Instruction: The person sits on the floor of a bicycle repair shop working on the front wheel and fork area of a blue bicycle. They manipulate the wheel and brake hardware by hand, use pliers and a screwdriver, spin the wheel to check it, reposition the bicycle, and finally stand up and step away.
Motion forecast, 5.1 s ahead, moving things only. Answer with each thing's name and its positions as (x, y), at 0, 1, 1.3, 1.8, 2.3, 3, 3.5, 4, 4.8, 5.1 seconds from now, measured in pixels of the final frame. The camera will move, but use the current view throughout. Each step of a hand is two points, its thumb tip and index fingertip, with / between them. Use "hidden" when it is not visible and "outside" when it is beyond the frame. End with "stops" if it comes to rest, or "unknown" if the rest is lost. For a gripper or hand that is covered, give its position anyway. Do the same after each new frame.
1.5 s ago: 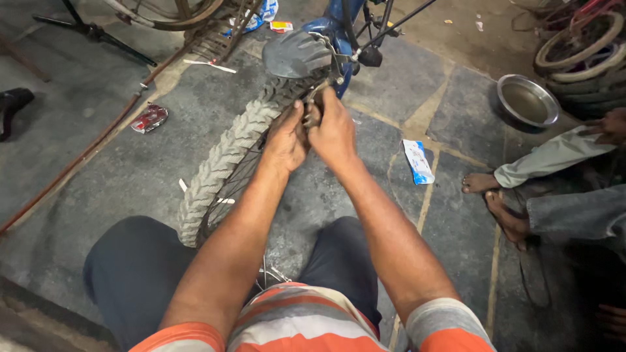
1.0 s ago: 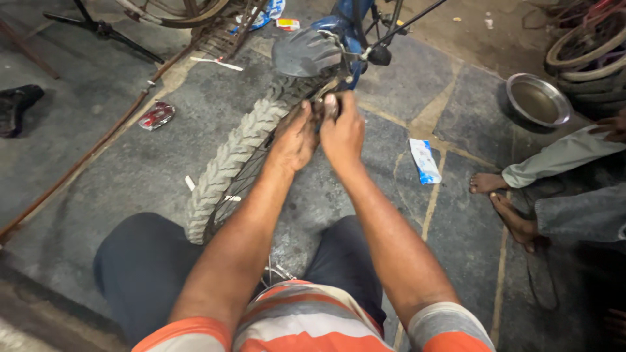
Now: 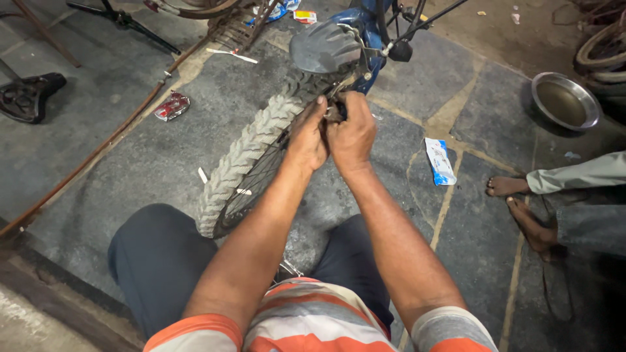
small steel spanner: (335, 106) (367, 192) (367, 228) (347, 233) (332, 236) hidden hidden hidden (343, 245) (343, 245)
black brake pad with threaded stud: hidden hidden hidden hidden hidden (295, 241) (302, 240) (310, 239) (321, 206) (319, 199)
left hand: (320, 100)/(332, 96) (318, 96)/(329, 90) (326, 91)/(334, 95) (294, 248)/(288, 247) (262, 226)/(262, 224) (299, 240)/(301, 233) (250, 277)/(248, 272) (310, 235)/(312, 234) (320, 212)/(321, 201) (316, 205)/(318, 194)
right hand: (335, 106)/(340, 99) (358, 187)/(363, 183) (360, 226)/(363, 221) (328, 252)/(327, 252) (329, 251)/(330, 248) (333, 251)/(328, 243) (343, 250)/(342, 246) (345, 222)/(348, 222) (330, 206)/(324, 204) (327, 197)/(320, 200)

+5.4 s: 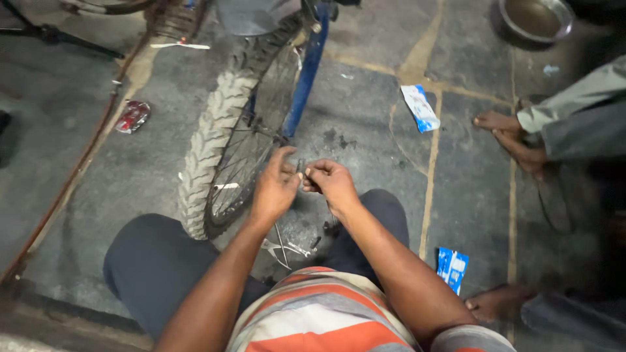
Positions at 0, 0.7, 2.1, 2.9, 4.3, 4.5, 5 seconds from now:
black brake pad with threaded stud: (300, 169) (303, 165) (276, 65) (281, 69) stops
left hand: (298, 176)/(294, 154) (303, 151)/(302, 151) (279, 75)/(273, 63) (276, 77)/(277, 60) (271, 70)/(283, 65) (271, 76)/(283, 70) (270, 68)/(285, 64)
right hand: (309, 169)/(307, 169) (314, 163)/(311, 157) (321, 160)/(317, 154) (310, 96)/(310, 85) (292, 68)/(293, 60) stops

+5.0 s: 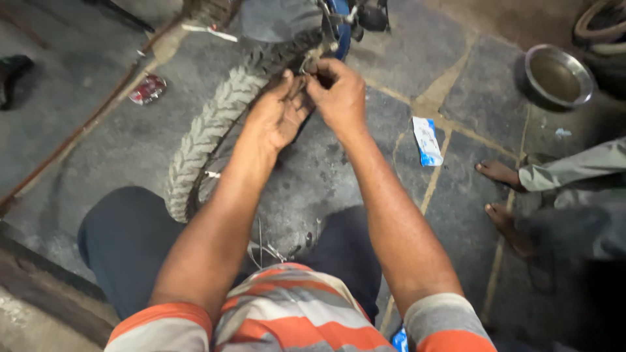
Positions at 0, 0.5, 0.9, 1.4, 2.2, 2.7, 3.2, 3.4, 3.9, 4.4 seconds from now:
left hand: (287, 72)/(303, 72) (290, 65)/(300, 59) (288, 67)/(299, 60) (285, 76)/(292, 67) (286, 77)/(297, 72) (288, 74)/(303, 64) (287, 73)/(298, 65) (285, 74)/(296, 65) (286, 73)/(297, 64) (288, 85)/(298, 74)
right hand: (309, 76)/(311, 67) (306, 69)/(311, 63) (308, 75)/(312, 67) (315, 70)/(317, 72) (305, 80)/(315, 72) (310, 68)/(312, 71) (307, 74)/(311, 69) (306, 77)/(310, 70) (307, 77)/(309, 70) (328, 96)/(331, 103)

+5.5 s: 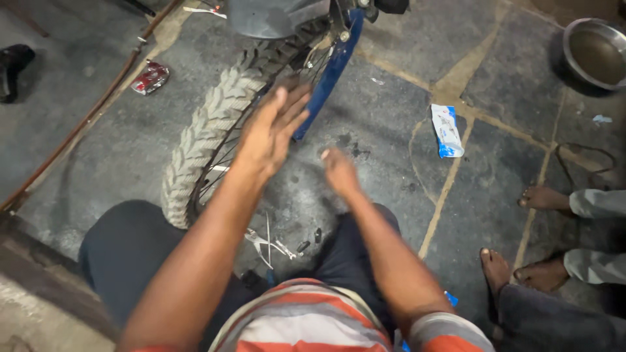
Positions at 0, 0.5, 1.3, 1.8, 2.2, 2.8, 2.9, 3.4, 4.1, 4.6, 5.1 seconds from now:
small steel spanner: hidden (325, 66) (330, 62) (321, 65) (317, 68) (324, 73) (313, 84) (317, 87) (313, 88) (319, 74) (319, 73)
left hand: (281, 94)/(296, 83) (292, 67)/(302, 57) (290, 70)/(304, 57) (289, 71)/(305, 59) (290, 71)/(308, 56) (290, 73)/(305, 63) (288, 71)/(307, 67) (293, 65)/(306, 69) (289, 65)/(302, 78) (289, 65)/(302, 63) (290, 62)/(305, 68)
right hand: (327, 152)/(325, 147) (350, 66)/(336, 52) (351, 63)/(333, 51) (351, 67)/(334, 57) (343, 65)/(341, 58) (335, 75)/(347, 77) (330, 83)/(331, 91) (322, 83)/(316, 101) (320, 89)/(317, 122) (323, 75)/(324, 102) (322, 74)/(324, 104)

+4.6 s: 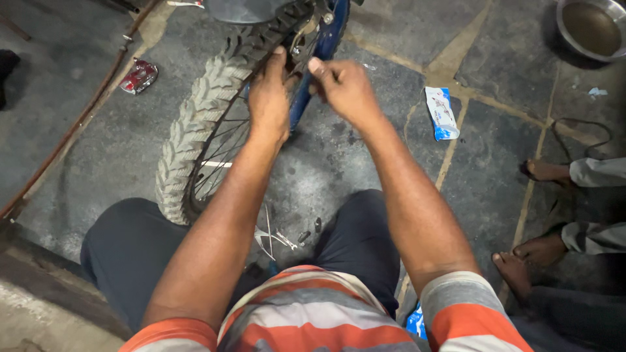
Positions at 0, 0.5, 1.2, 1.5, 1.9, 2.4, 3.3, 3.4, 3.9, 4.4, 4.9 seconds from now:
small steel spanner: (305, 59) (304, 59) (298, 67) (295, 77) (298, 70) (310, 70) (317, 70) (319, 78) (302, 78) (298, 75) (300, 72)
left hand: (276, 53)/(290, 50) (277, 50)/(293, 56) (278, 53)/(293, 67) (280, 56)/(288, 54) (283, 52)/(297, 65) (286, 59)/(296, 69) (285, 58)/(296, 63) (285, 58)/(295, 63) (284, 56)/(298, 78) (285, 54)/(302, 75) (286, 52)/(298, 90)
right hand: (312, 62)/(315, 89) (311, 61)/(315, 92) (306, 70)/(291, 103) (297, 80)/(287, 99) (297, 78)/(288, 105) (314, 74)/(310, 85) (325, 80)/(317, 95) (330, 86)/(318, 95) (305, 79)/(293, 84) (296, 81)/(284, 97) (298, 77)/(291, 101)

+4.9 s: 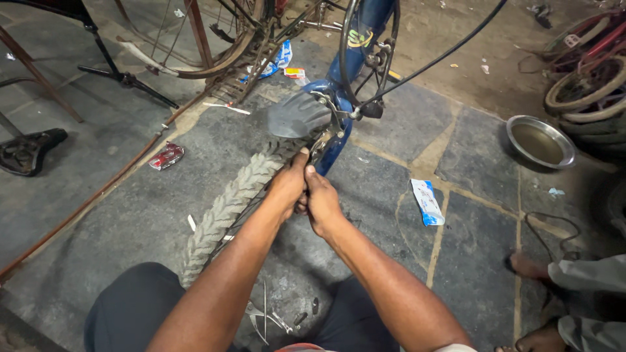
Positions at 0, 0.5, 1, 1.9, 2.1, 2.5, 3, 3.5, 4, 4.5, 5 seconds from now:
blue bicycle: (303, 135) (303, 135) (303, 137) (305, 138) (307, 138) (308, 139) (303, 139) (302, 140) (302, 140) (319, 131) (308, 141)
small steel spanner: (312, 163) (312, 165) (369, 159) (365, 139) (364, 134) (355, 103) (353, 96) (356, 95) (354, 92) (362, 101) (354, 98)
left hand: (303, 149)/(309, 177) (305, 151)/(312, 170) (314, 193)/(286, 172) (321, 146)/(308, 159) (322, 147)/(311, 159) (322, 146)/(309, 149) (323, 145)/(309, 152) (320, 145)/(308, 149) (321, 143)/(309, 154) (329, 145)/(318, 172) (324, 146)/(314, 174)
right hand: (310, 167)/(303, 185) (312, 166)/(306, 184) (371, 165)/(359, 153) (354, 117)/(363, 114) (376, 126)/(367, 119) (365, 108)/(361, 98) (361, 107)/(364, 100) (359, 111)/(360, 97) (360, 109)/(365, 99) (359, 114)/(366, 100) (356, 114)/(363, 105)

